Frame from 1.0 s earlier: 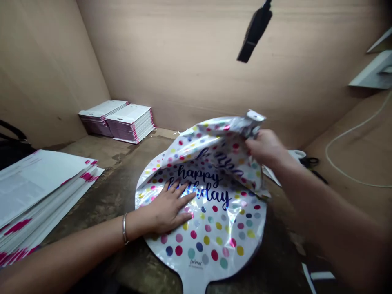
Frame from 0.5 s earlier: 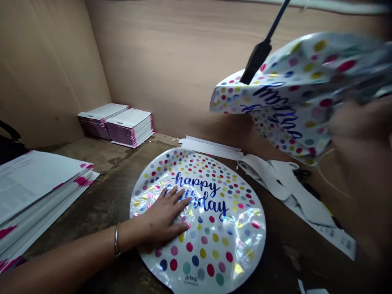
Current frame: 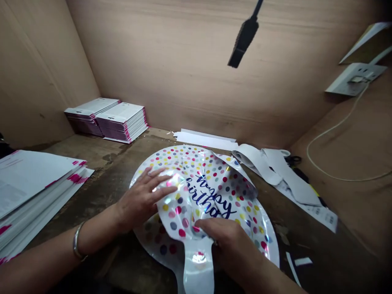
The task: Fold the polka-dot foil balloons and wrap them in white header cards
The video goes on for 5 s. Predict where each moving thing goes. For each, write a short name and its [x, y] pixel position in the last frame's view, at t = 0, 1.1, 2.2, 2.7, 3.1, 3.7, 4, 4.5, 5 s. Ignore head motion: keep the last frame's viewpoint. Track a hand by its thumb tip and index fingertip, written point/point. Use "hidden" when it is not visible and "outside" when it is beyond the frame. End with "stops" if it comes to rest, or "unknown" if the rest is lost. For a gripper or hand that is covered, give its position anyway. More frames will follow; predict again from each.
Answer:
polka-dot happy birthday foil balloon: [205, 198] [201, 212] [191, 180] stops
left hand: [165, 199]/[175, 192] [155, 234]/[165, 231] [146, 178]/[141, 184] [146, 175]/[141, 181] [146, 176]/[139, 181] [196, 220]/[202, 197] [194, 218]/[199, 197] [152, 205]/[150, 186] [191, 207]/[196, 198]
right hand: [207, 245]/[191, 237] [205, 168]/[201, 160] [234, 191]/[235, 200] [234, 185]/[235, 193] [235, 185]/[237, 192] [225, 191]/[225, 186] [229, 218]/[232, 201] [213, 212]/[208, 197] [223, 212]/[215, 192]

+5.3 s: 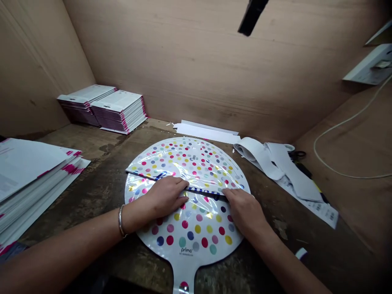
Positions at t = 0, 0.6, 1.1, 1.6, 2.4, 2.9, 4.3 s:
polka-dot happy birthday foil balloon: [191, 170] [183, 209] [173, 219] [187, 185] [183, 185] [188, 182] [181, 182]
left hand: [188, 197]/[190, 187] [164, 217]/[172, 207] [150, 215]/[160, 207] [151, 186]/[151, 184] [151, 192]/[156, 190] [187, 195]/[189, 176] [156, 176]/[148, 158]
right hand: [234, 201]/[223, 194] [230, 236]/[215, 210] [218, 222]/[206, 211] [215, 188]/[219, 198] [213, 186]/[216, 192] [219, 184]/[221, 182] [190, 193]/[189, 177]

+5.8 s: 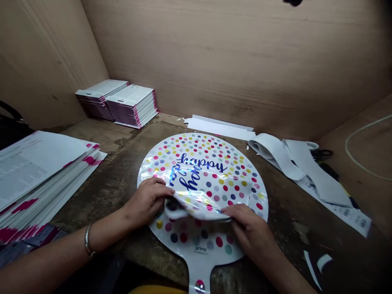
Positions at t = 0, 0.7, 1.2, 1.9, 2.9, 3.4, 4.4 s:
polka-dot happy birthday foil balloon: [199, 200] [199, 187] [208, 188] [215, 190] [199, 206] [202, 184] [205, 179]
left hand: [167, 198]/[173, 199] [172, 184]/[178, 178] [200, 192]/[202, 175] [198, 193]/[202, 174] [182, 206]/[191, 207] [186, 186]/[185, 185] [198, 195]/[204, 185]
right hand: [232, 217]/[222, 216] [222, 189]/[224, 194] [215, 192]/[213, 182] [206, 173]/[207, 166] [216, 218]/[203, 206] [216, 191]/[219, 193] [217, 199]/[209, 181]

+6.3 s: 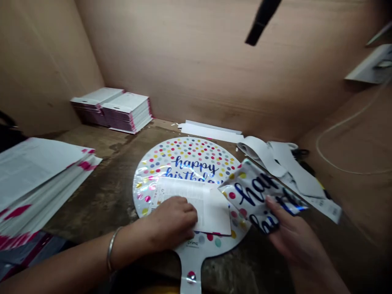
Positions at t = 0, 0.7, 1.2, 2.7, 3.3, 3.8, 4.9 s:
polka-dot happy birthday foil balloon: [260, 196] [210, 201] [232, 212] hidden hidden hidden hidden
white header card sleeve: [193, 206] [180, 204] [188, 204] [194, 202] [200, 200] [197, 200] [196, 200]
left hand: [194, 234]/[201, 219] [190, 236]/[197, 180] [187, 234]/[199, 183] [185, 222]/[203, 213] [185, 221]/[192, 212] [186, 224]/[193, 208] [184, 222]/[193, 209]
right hand: [265, 198]/[261, 186] [220, 192]/[217, 185] [234, 203]/[231, 196] [219, 211]/[211, 197] [209, 216]/[204, 216] [197, 216]/[192, 216] [202, 215]/[195, 215]

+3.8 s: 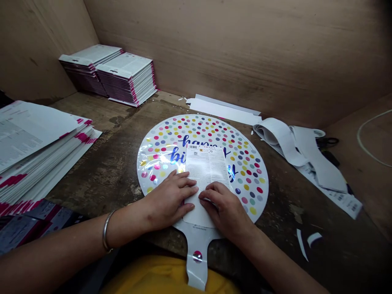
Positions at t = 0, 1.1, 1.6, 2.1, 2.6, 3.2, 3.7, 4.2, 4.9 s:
left hand: [192, 206]/[200, 192] [190, 204]/[200, 192] [189, 203]/[199, 192] [187, 203]/[197, 192] [186, 203]/[197, 192] [187, 202]/[195, 194] [186, 202]/[196, 192] [183, 202]/[195, 191] [196, 216]/[199, 212]
right hand: [204, 200]/[198, 199] [210, 199]/[203, 199] [201, 197]/[198, 202] [209, 201]/[203, 202] [196, 195]/[192, 199] [202, 199]/[197, 201] [200, 199]/[197, 201] [271, 249]/[260, 232] [214, 222]/[207, 208]

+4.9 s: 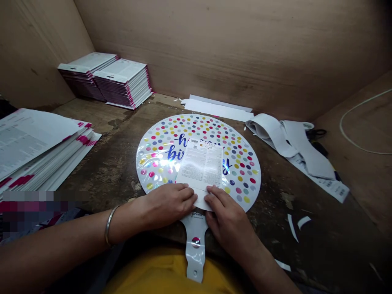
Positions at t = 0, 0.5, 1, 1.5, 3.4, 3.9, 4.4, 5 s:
white header card sleeve: [201, 174] [200, 169] [200, 169] [209, 171] [190, 159] [117, 60] [118, 64] [118, 64]
polka-dot happy birthday foil balloon: [183, 149] [183, 149] [183, 149] [183, 149] [183, 149] [183, 149] [183, 149] [204, 161]
left hand: [193, 206]/[196, 203] [193, 199]/[191, 201] [190, 190]/[191, 177] [192, 186]/[177, 152] [178, 177]/[188, 169] [123, 75]/[121, 70] [175, 171]/[185, 157] [186, 205]/[187, 203]
right hand: [210, 210]/[203, 199] [209, 201]/[203, 200] [205, 188]/[222, 182] [225, 180]/[224, 182] unknown

